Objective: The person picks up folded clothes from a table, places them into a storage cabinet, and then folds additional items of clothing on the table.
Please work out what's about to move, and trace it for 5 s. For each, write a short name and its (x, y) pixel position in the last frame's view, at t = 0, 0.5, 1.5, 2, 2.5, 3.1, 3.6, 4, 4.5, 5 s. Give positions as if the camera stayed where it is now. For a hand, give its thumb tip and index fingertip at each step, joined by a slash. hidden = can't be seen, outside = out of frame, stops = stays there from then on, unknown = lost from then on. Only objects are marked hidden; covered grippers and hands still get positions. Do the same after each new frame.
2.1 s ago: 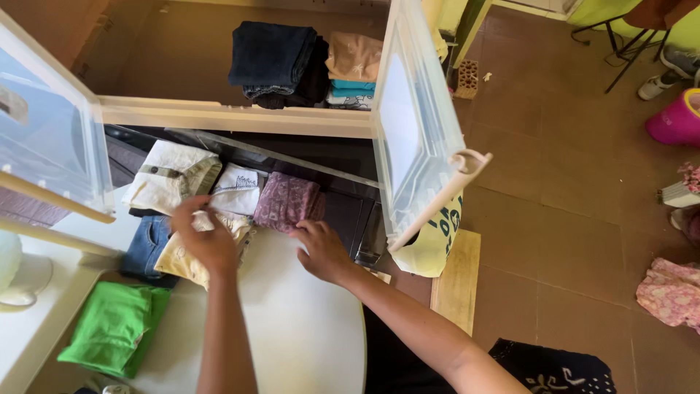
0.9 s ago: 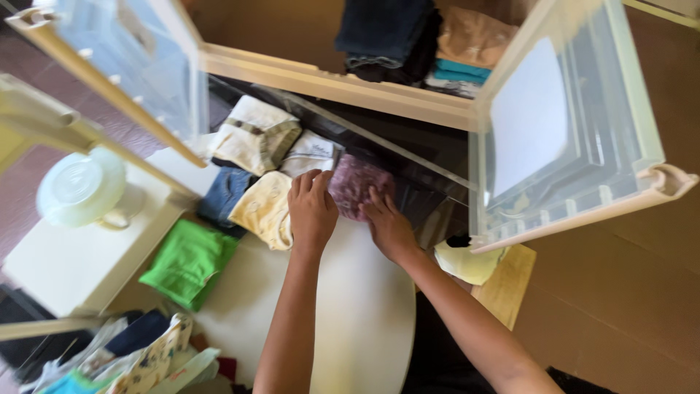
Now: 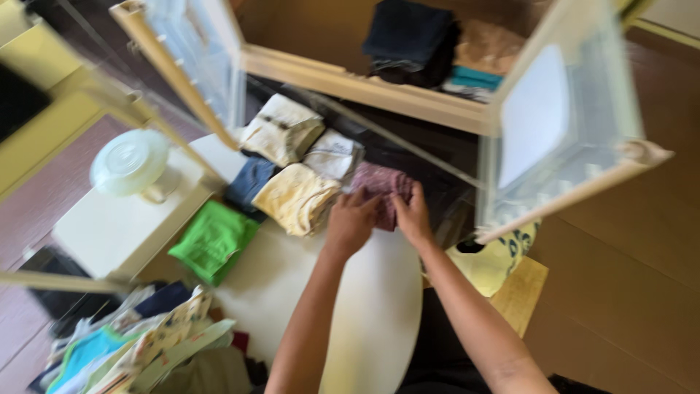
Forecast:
folded mauve patterned garment: (382, 194) (376, 207) (375, 216) (368, 221) (373, 224) (360, 223) (364, 203) (357, 198) (356, 220) (364, 245)
left hand: (371, 215)/(376, 197) (371, 193)/(368, 184) (357, 194)/(357, 183) (362, 200)/(360, 192) (362, 226)/(355, 207) (356, 230)/(346, 211) (353, 230)/(347, 209) (354, 221)/(352, 210) (344, 227)/(335, 207) (345, 249)/(336, 230)
right hand: (392, 193)/(400, 180) (393, 195)/(403, 179) (396, 189)/(391, 177) (383, 202)/(378, 191) (394, 209)/(397, 182) (379, 222)/(375, 214) (374, 225)/(379, 206) (366, 227)/(370, 205) (381, 218)/(379, 217) (376, 227)/(375, 211)

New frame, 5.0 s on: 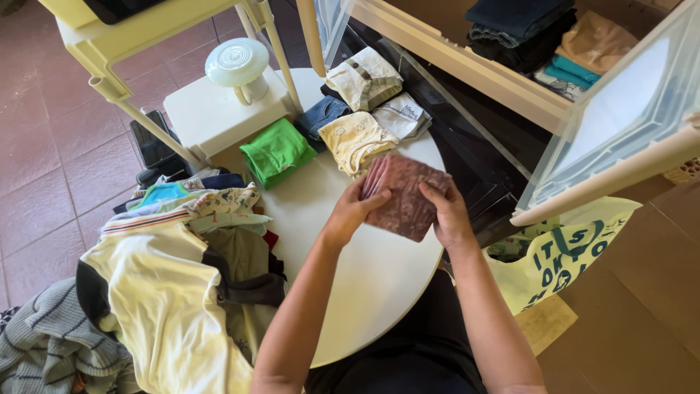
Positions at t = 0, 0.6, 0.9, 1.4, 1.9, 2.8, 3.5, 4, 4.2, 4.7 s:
folded mauve patterned garment: (405, 196) (406, 156) (423, 123) outside outside outside stops
stack of folded navy and black clothes: (520, 30) (520, 30) (520, 30) (520, 30) (520, 30) (520, 30) (520, 30) (520, 30) (505, 21) (519, 13)
stack of folded tan, teal and printed clothes: (585, 55) (585, 55) (585, 55) (585, 55) (585, 55) (585, 55) (605, 33) (596, 21) stops
left hand: (386, 192)/(385, 176) (390, 164)/(385, 145) (402, 146)/(393, 128) (403, 29)/(396, 8) outside (576, 65)/(617, 31) (589, 55)/(630, 16) (513, 52)/(538, 2) (494, 46)/outside (534, 45)/outside
right hand: (423, 184)/(427, 173) (431, 165)/(433, 152) (444, 137)/(449, 126) (476, 90)/(484, 73) (488, 92)/(493, 73) (479, 102)/(510, 73) (481, 103)/(511, 74) (494, 104)/(515, 70) (492, 101)/(514, 65) (489, 98)/(513, 73)

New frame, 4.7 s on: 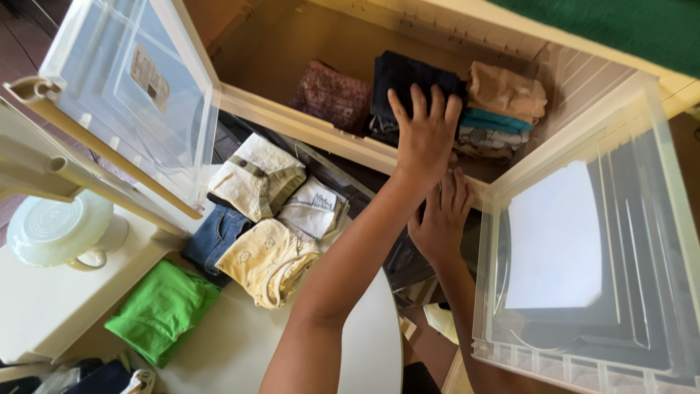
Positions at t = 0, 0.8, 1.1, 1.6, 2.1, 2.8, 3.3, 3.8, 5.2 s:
stack of folded navy and black clothes: (416, 96) (406, 70) (385, 101) (385, 101) (385, 101) (385, 105) (399, 89) (394, 87) (365, 176)
stack of folded tan, teal and printed clothes: (500, 107) (500, 107) (510, 103) (512, 90) (506, 84) (507, 93) stops
left hand: (444, 139)/(449, 97) (459, 112)/(477, 58) (489, 128)/(527, 95) (499, 108)/(526, 77) (490, 107)/(522, 78) (400, 133)/(401, 116) (420, 99)/(403, 74) (455, 111)/(451, 44) (330, 200)/(321, 192)
right hand: (416, 200)/(433, 174) (416, 204)/(434, 167) (400, 205)/(439, 169) (402, 207)/(430, 174) (400, 207)/(431, 174) (415, 205)/(434, 170) (414, 208)/(433, 170) (411, 206)/(433, 170) (445, 212)/(391, 196)

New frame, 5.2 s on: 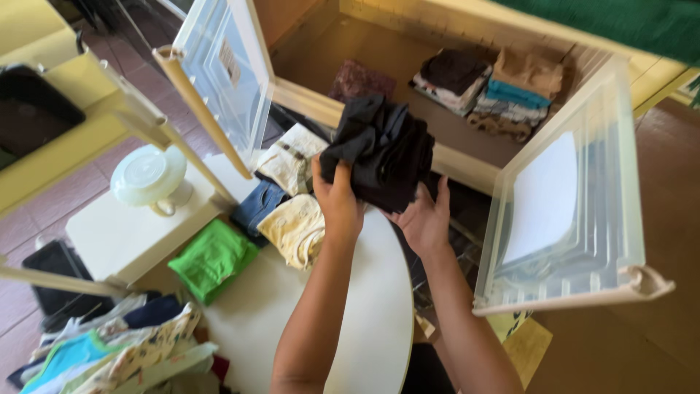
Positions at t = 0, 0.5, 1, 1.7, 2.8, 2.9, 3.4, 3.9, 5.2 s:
stack of folded navy and black clothes: (378, 151) (358, 288) (354, 317) (354, 327) (351, 335) (353, 334) (358, 317) (356, 322) (417, 127)
left hand: (346, 160)/(339, 153) (327, 303)/(336, 260) (373, 361)/(353, 319) (363, 371)/(356, 325) (351, 343)/(329, 303) (351, 340)/(328, 302) (348, 303)/(336, 281) (361, 295)/(346, 266) (398, 142)/(378, 131)
right hand: (443, 181)/(399, 168) (386, 273)/(378, 263) (383, 294)/(376, 273) (372, 313)/(378, 276) (377, 319)/(369, 281) (378, 314)/(371, 283) (384, 296)/(383, 265) (374, 309)/(360, 274) (432, 158)/(458, 143)

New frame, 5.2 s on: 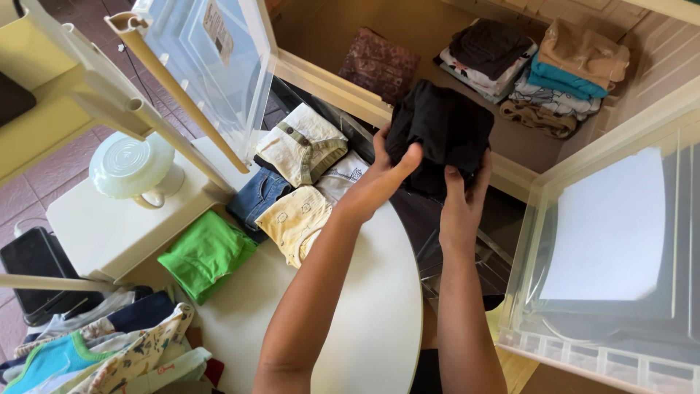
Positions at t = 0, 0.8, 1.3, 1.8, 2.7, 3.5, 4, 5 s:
folded mauve patterned garment: (380, 63) (380, 63) (380, 63) (380, 63) (380, 63) (380, 63) (381, 73) (548, 94)
stack of folded navy and black clothes: (440, 134) (472, 51) (467, 59) (466, 49) (478, 26) stops
stack of folded tan, teal and printed clothes: (569, 77) (569, 77) (569, 77) (569, 77) (569, 77) (559, 52) (574, 37) (574, 37)
left hand: (414, 148)/(390, 127) (438, 51)/(414, 45) (445, 80)/(421, 44) (462, 108)/(480, 87) (497, 82)/(518, 53) (526, 103)/(547, 94) (381, 61)/(339, 38) (523, 95)/(539, 73)
right hand: (452, 166)/(484, 147) (472, 108)/(511, 88) (460, 119)/(478, 96) (483, 125)/(493, 96) (484, 128)/(479, 122) (472, 130)/(481, 131) (478, 130)/(475, 130) (487, 153)/(499, 132)

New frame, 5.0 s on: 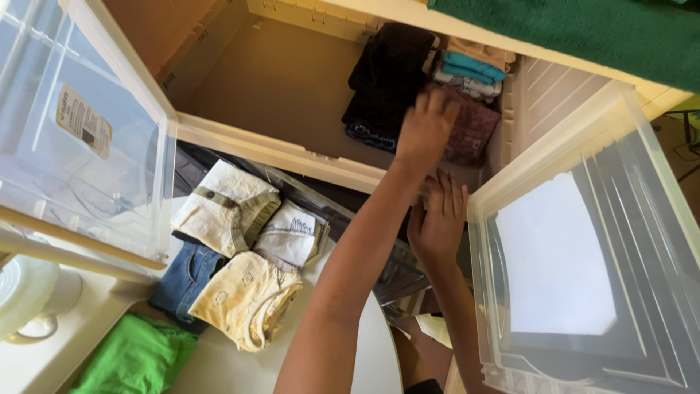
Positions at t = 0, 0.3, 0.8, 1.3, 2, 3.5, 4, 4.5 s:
folded mauve patterned garment: (464, 125) (457, 122) (460, 116) (462, 109) (468, 124) stops
stack of folded navy and black clothes: (380, 106) (380, 106) (380, 106) (380, 106) (403, 108) (391, 112) (397, 94) (388, 86)
left hand: (440, 126)/(451, 105) (445, 138)/(452, 123) (444, 146)/(453, 130) (445, 139)/(460, 119) (374, 116)/(379, 65) (379, 146)/(399, 92) (386, 108)/(402, 84) (422, 131)/(460, 108)
right hand: (421, 200)/(428, 178) (420, 197)/(430, 174) (423, 197)/(434, 173) (428, 198)/(435, 173) (418, 205)/(431, 180) (410, 202)/(429, 179) stops

